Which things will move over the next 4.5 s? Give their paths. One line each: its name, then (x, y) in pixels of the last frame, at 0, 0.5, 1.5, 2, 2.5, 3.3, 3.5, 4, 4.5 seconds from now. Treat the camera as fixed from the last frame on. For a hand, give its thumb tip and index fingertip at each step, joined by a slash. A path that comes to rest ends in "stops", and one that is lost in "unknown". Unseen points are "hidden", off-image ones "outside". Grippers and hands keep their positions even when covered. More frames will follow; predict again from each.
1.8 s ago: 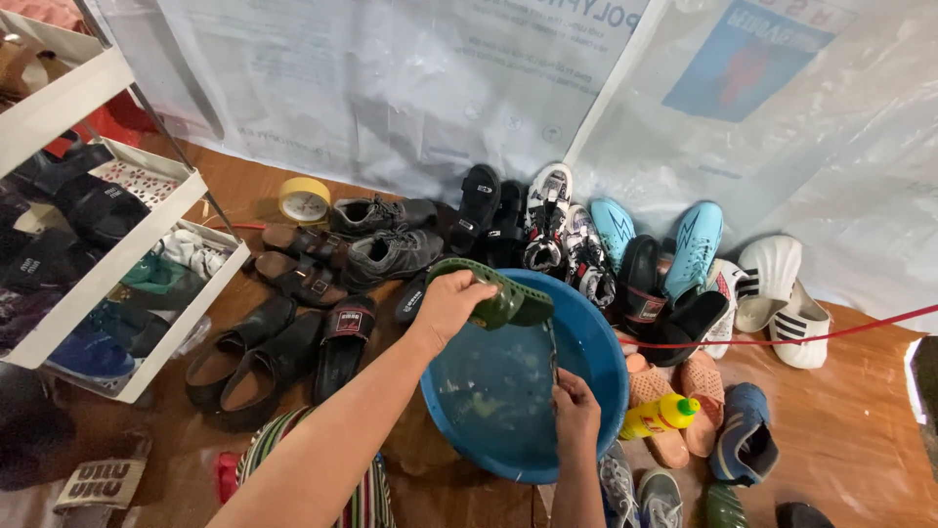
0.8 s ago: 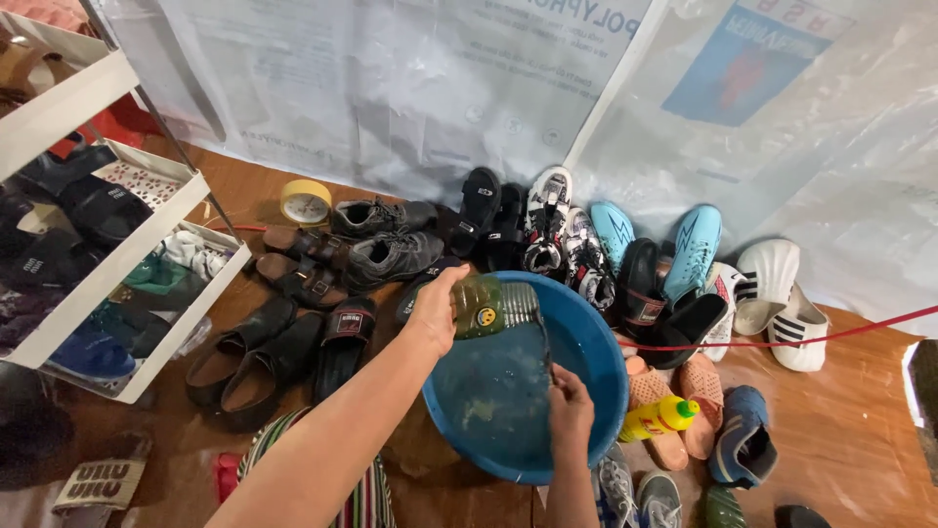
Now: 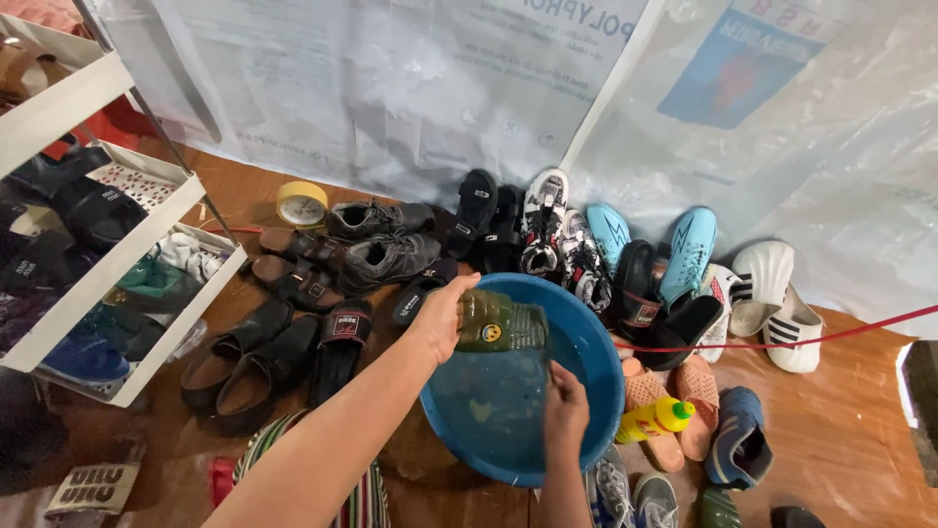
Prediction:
dark toothbrush: (550, 364) (535, 365) (516, 357) (540, 362) (538, 361) (538, 359) (507, 358) (518, 365) (547, 350)
left hand: (479, 276)/(482, 278) (470, 269)/(476, 281) (472, 270)/(480, 277) (479, 274)/(483, 283) (479, 274)/(476, 280) (474, 271)/(477, 275) (471, 268)/(475, 273) (490, 286)/(488, 304) (484, 300)/(462, 313)
right hand: (549, 381)/(553, 367) (539, 385)/(539, 365) (523, 386)/(522, 364) (541, 391)/(539, 369) (536, 386)/(535, 367) (539, 392)/(536, 370) (512, 390)/(509, 365) (524, 384)/(523, 362) (540, 380)/(551, 363)

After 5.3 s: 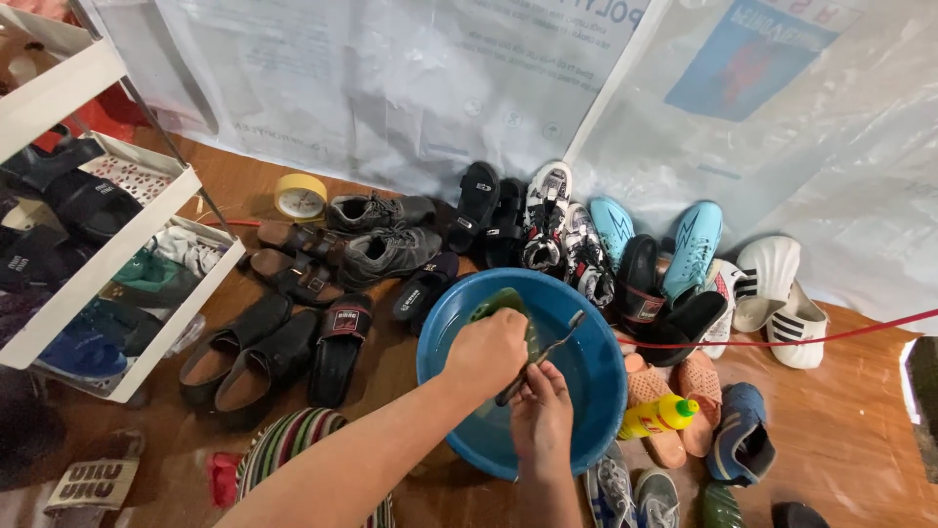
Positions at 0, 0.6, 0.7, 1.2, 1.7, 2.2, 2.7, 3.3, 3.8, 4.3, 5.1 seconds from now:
green slide sandal with smiley face: (510, 315) (524, 341) (521, 341) (488, 309) (502, 324) (508, 324) (502, 309) (491, 291) (511, 307) (380, 207) (274, 375)
dark toothbrush: (542, 356) (566, 357) (563, 356) (520, 366) (533, 366) (535, 370) (532, 370) (546, 362) (594, 358) (532, 382) (354, 404)
left hand: (518, 337)/(514, 326) (513, 322)/(494, 313) (504, 317)/(482, 325) (466, 276)/(449, 267) (483, 298)/(453, 306) (487, 299)/(474, 310) (473, 291)/(456, 295) (439, 272)/(432, 260) (470, 292)/(464, 297) (314, 227)/(315, 229) (262, 452)/(266, 445)
right hand: (532, 369)/(542, 365) (557, 368)/(567, 369) (554, 368)/(562, 364) (526, 389)/(527, 378) (533, 383)/(537, 369) (535, 383)/(533, 364) (531, 384)/(533, 373) (541, 387)/(544, 378) (582, 386)/(588, 376) (533, 378)/(533, 374) (354, 401)/(356, 393)

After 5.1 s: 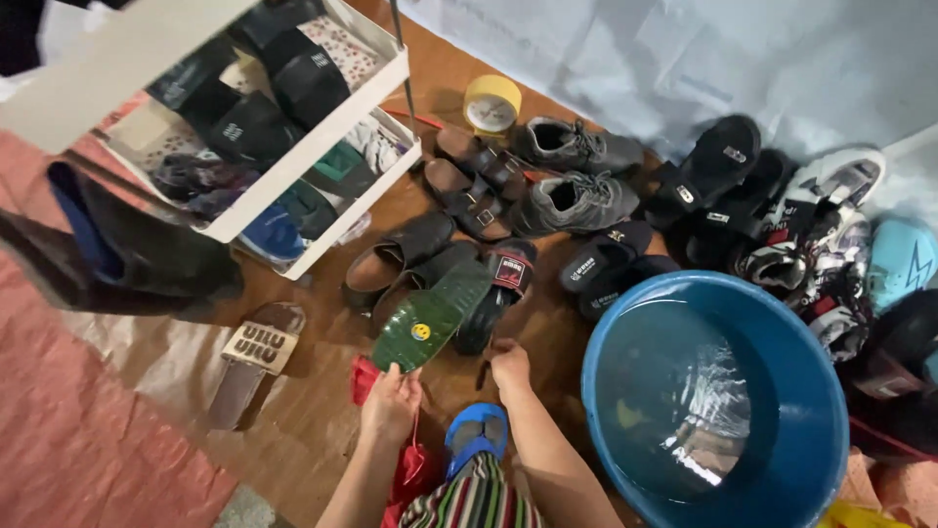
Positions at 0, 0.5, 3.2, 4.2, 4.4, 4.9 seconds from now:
green slide sandal with smiley face: (432, 315) (456, 315) (427, 351) (472, 298) (466, 315) (520, 295)
dark plaid cloth: (205, 185) (205, 185) (208, 235) (584, 389) (584, 385) (533, 385)
left hand: (396, 372)/(400, 365) (431, 361)/(431, 360) (192, 156)/(185, 151) (465, 344)/(462, 319) (471, 331)/(465, 319) (507, 380)/(518, 352)
right hand: (489, 354)/(491, 344) (491, 397)/(487, 388) (474, 436)/(488, 366) (645, 424)/(617, 404) (648, 417)/(621, 397) (551, 365)/(567, 323)

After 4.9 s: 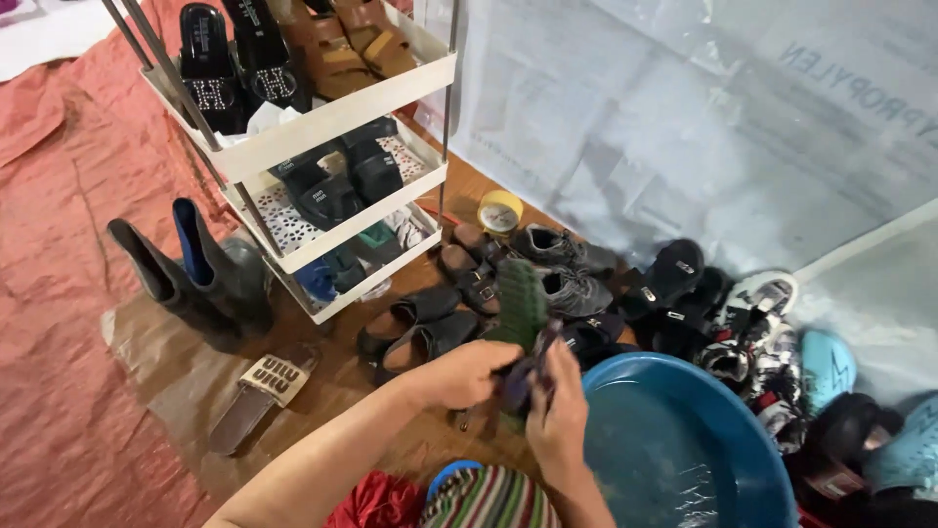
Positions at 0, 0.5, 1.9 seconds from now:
green slide sandal with smiley face: (520, 326) (518, 259) (547, 330)
dark plaid cloth: (528, 375) (565, 348) (642, 361)
left hand: (506, 386)/(515, 368) (538, 320)/(531, 321) (513, 291)/(528, 289)
right hand: (540, 375)/(554, 341) (587, 357)/(588, 321) (643, 370)/(677, 334)

